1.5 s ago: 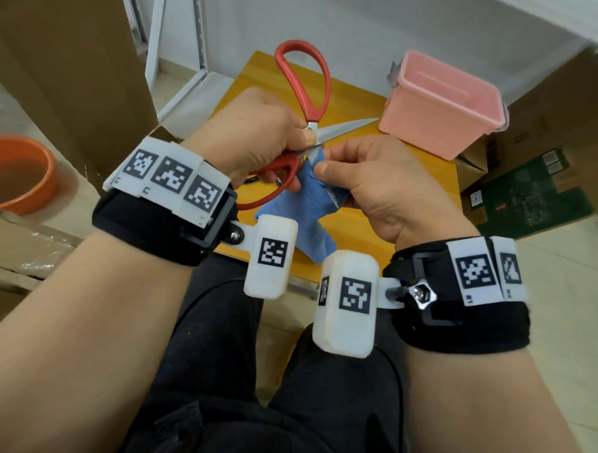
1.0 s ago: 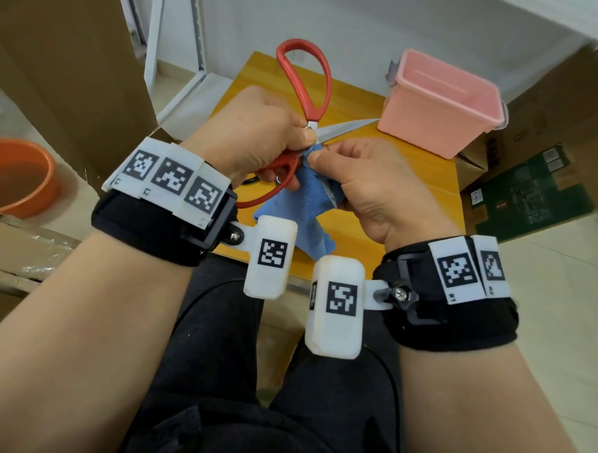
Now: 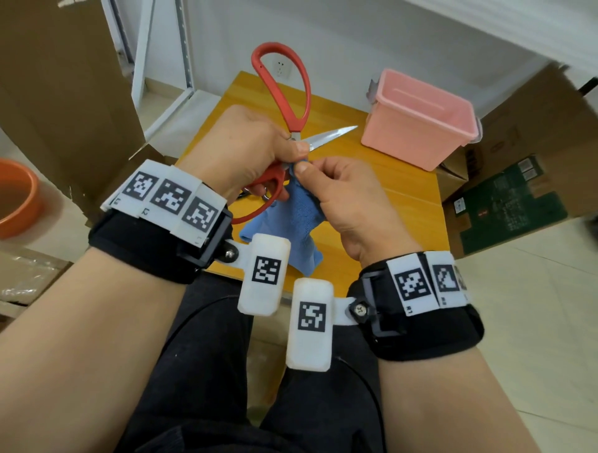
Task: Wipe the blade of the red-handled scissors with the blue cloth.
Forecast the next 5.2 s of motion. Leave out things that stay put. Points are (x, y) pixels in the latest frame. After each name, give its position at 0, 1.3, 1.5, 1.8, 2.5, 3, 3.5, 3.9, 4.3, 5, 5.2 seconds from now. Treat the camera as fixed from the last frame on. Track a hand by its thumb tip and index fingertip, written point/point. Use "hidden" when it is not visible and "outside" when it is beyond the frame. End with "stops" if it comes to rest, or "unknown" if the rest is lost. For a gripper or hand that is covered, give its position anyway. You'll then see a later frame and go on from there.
red-handled scissors: (296, 147) (287, 140) (278, 130) (280, 131) (247, 128) (253, 124) (268, 132) (277, 135) (264, 134) (254, 139) (258, 141)
blue cloth: (292, 217) (290, 210) (299, 208) (293, 207) (291, 226) (294, 209) (273, 195) (278, 193) (279, 209) (282, 206) (279, 193)
left hand: (309, 144)/(299, 161) (297, 137)/(287, 149) (286, 124)/(283, 141) (288, 125)/(284, 144) (258, 122)/(253, 137) (260, 114)/(259, 132) (278, 132)/(264, 145) (287, 134)/(275, 146) (275, 131)/(270, 149) (260, 130)/(260, 146) (264, 136)/(263, 151)
right hand: (296, 167)/(295, 187) (298, 173)/(291, 174) (318, 165)/(314, 172) (299, 162)/(298, 173) (308, 187)/(303, 186) (326, 156)/(315, 142) (277, 148)/(274, 155) (283, 160)/(315, 155) (287, 181)/(320, 170) (299, 154)/(299, 146) (285, 150)/(288, 144)

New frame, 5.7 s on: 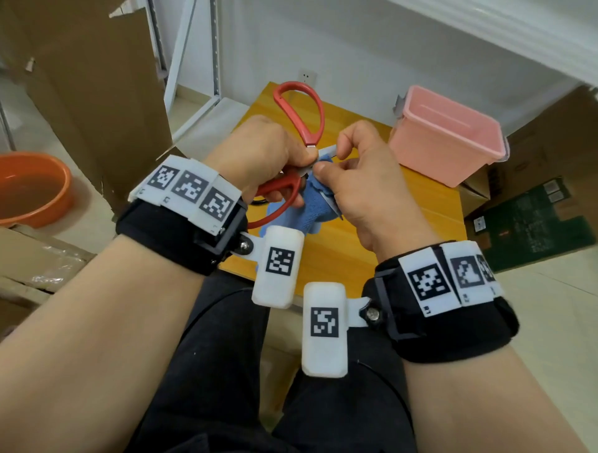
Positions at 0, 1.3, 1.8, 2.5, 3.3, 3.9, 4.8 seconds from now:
red-handled scissors: (310, 157) (286, 158) (287, 147) (297, 159) (300, 156) (312, 158) (314, 161)
blue cloth: (308, 205) (303, 236) (326, 217) (320, 209) (333, 210) (328, 206) (327, 214)
left hand: (314, 155)/(308, 166) (294, 154)/(285, 165) (291, 141)/(294, 155) (303, 154)/(298, 168) (304, 152)/(302, 168) (315, 157)/(315, 172) (313, 171)/(316, 171)
right hand: (317, 165)/(335, 155) (316, 199)/(333, 195) (362, 143)/(359, 143) (354, 170)/(354, 155) (370, 161)/(350, 159) (336, 158)/(337, 145) (321, 147)/(325, 153)

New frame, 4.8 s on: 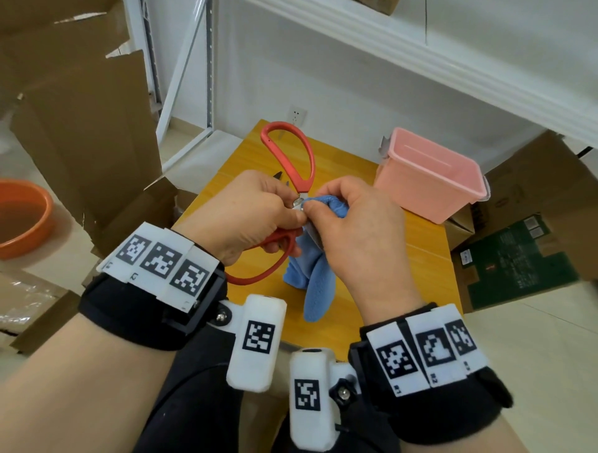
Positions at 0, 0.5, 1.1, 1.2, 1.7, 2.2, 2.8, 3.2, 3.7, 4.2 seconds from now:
red-handled scissors: (301, 205) (297, 204) (298, 210) (298, 210) (299, 214) (302, 222) (304, 220) (298, 220) (303, 223) (301, 231)
blue cloth: (314, 262) (312, 262) (311, 269) (310, 268) (312, 270) (316, 269) (315, 270) (311, 275) (317, 268) (321, 270)
left hand: (300, 216)/(303, 215) (297, 216)/(298, 213) (294, 222)/(294, 216) (294, 222)/(292, 216) (296, 225)/(296, 221) (299, 232)/(297, 222) (299, 232)/(296, 220) (300, 231)/(296, 222) (299, 234)/(298, 226) (298, 240)/(298, 235)
right hand: (308, 194)/(312, 200) (313, 198)/(306, 199) (324, 198)/(317, 201) (323, 199)/(317, 201) (327, 205)/(319, 207) (339, 209)/(332, 209) (331, 209)/(327, 211) (318, 218)/(317, 218) (334, 211)/(331, 213) (341, 216)/(339, 216)

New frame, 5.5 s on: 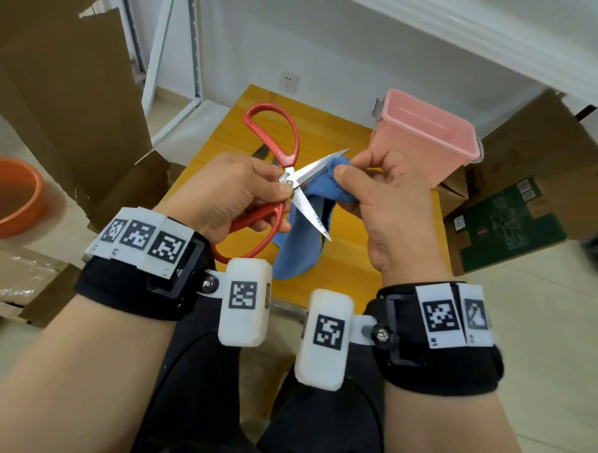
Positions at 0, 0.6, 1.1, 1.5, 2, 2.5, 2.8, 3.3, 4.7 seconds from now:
red-handled scissors: (290, 181) (294, 190) (295, 195) (282, 185) (284, 177) (294, 184) (296, 186) (304, 193) (295, 145)
blue cloth: (308, 224) (296, 244) (318, 217) (345, 196) (304, 200) (305, 204) (306, 197) (314, 199) (320, 220)
left hand: (287, 190)/(295, 191) (294, 202)/(296, 203) (294, 204)/(296, 203) (277, 193)/(295, 194) (283, 186)/(288, 187) (294, 193)/(294, 198) (295, 197)/(295, 198) (301, 202)/(306, 204) (298, 150)/(302, 156)
right hand: (336, 171)/(350, 166) (296, 187)/(304, 176) (347, 167)/(369, 170) (366, 151)/(379, 139) (306, 188)/(331, 176) (300, 181)/(345, 155) (295, 186)/(340, 136) (311, 186)/(353, 164) (324, 183)/(324, 180)

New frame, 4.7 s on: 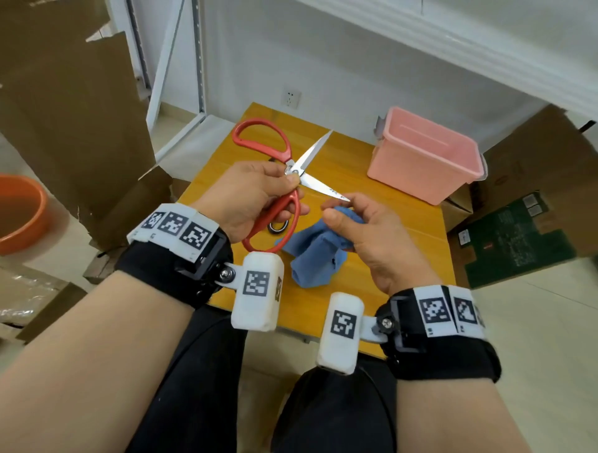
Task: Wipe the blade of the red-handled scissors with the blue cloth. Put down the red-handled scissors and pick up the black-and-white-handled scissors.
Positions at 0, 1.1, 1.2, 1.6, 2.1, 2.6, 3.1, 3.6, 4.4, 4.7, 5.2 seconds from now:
red-handled scissors: (294, 173) (337, 176) (339, 178) (349, 180) (360, 188) (364, 188) (394, 190) (405, 204) (379, 209) stops
blue cloth: (320, 248) (336, 230) (337, 230) (343, 234) (344, 243) (346, 258) (360, 270) (360, 271) (301, 256) (286, 257) (291, 243)
black-and-white-handled scissors: (278, 222) (278, 222) (278, 222) (278, 222) (278, 222) (278, 222) (278, 222) (278, 222) (278, 222) (278, 222) (300, 164)
left hand: (297, 178)/(302, 184) (321, 218)/(306, 177) (321, 217)/(309, 178) (332, 223)/(318, 188) (331, 220)/(326, 188) (333, 211)/(325, 202) (368, 206)/(360, 196) (382, 212)/(382, 201) (277, 180)/(271, 182) (265, 215)/(252, 205) (267, 193)/(267, 188)
right hand: (324, 210)/(324, 207) (362, 178)/(362, 190) (363, 180)/(365, 193) (367, 176)/(368, 197) (374, 188)/(370, 202) (382, 218)/(381, 226) (387, 260)/(397, 262) (387, 243)/(396, 252) (328, 214)/(334, 223) (311, 211)/(317, 221) (308, 192)/(308, 187)

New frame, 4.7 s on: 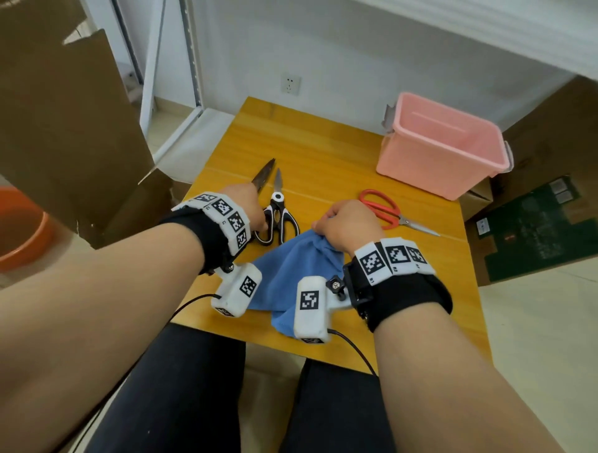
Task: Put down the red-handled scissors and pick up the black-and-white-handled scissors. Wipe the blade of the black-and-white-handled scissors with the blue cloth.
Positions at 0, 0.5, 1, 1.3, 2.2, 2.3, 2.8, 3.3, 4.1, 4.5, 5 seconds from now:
blue cloth: (292, 276) (296, 259) (309, 264) (306, 264) (361, 235) (377, 214) (318, 247) (333, 220) (310, 268) (306, 276) (291, 281)
black-and-white-handled scissors: (278, 200) (302, 185) (312, 175) (340, 157) (302, 159) (303, 160) (302, 187) (292, 192) (284, 213) (287, 219) (288, 213)
left hand: (267, 228)/(253, 218) (267, 206)/(266, 200) (262, 174)/(269, 168) (267, 121)/(258, 167) (291, 155)/(301, 159) (290, 155)/(303, 158) (294, 180)/(307, 190) (288, 185)/(300, 196) (283, 201)/(287, 218) (287, 210)/(288, 223) (284, 207)/(281, 219)
right hand: (317, 223)/(323, 234) (312, 203)/(312, 195) (308, 206)/(309, 194) (329, 193)/(320, 187) (405, 169)/(423, 186) (407, 156)/(418, 168) (337, 177)/(341, 185) (362, 197)/(364, 174) (308, 215)/(306, 217) (295, 223)/(299, 235) (295, 232)/(296, 241)

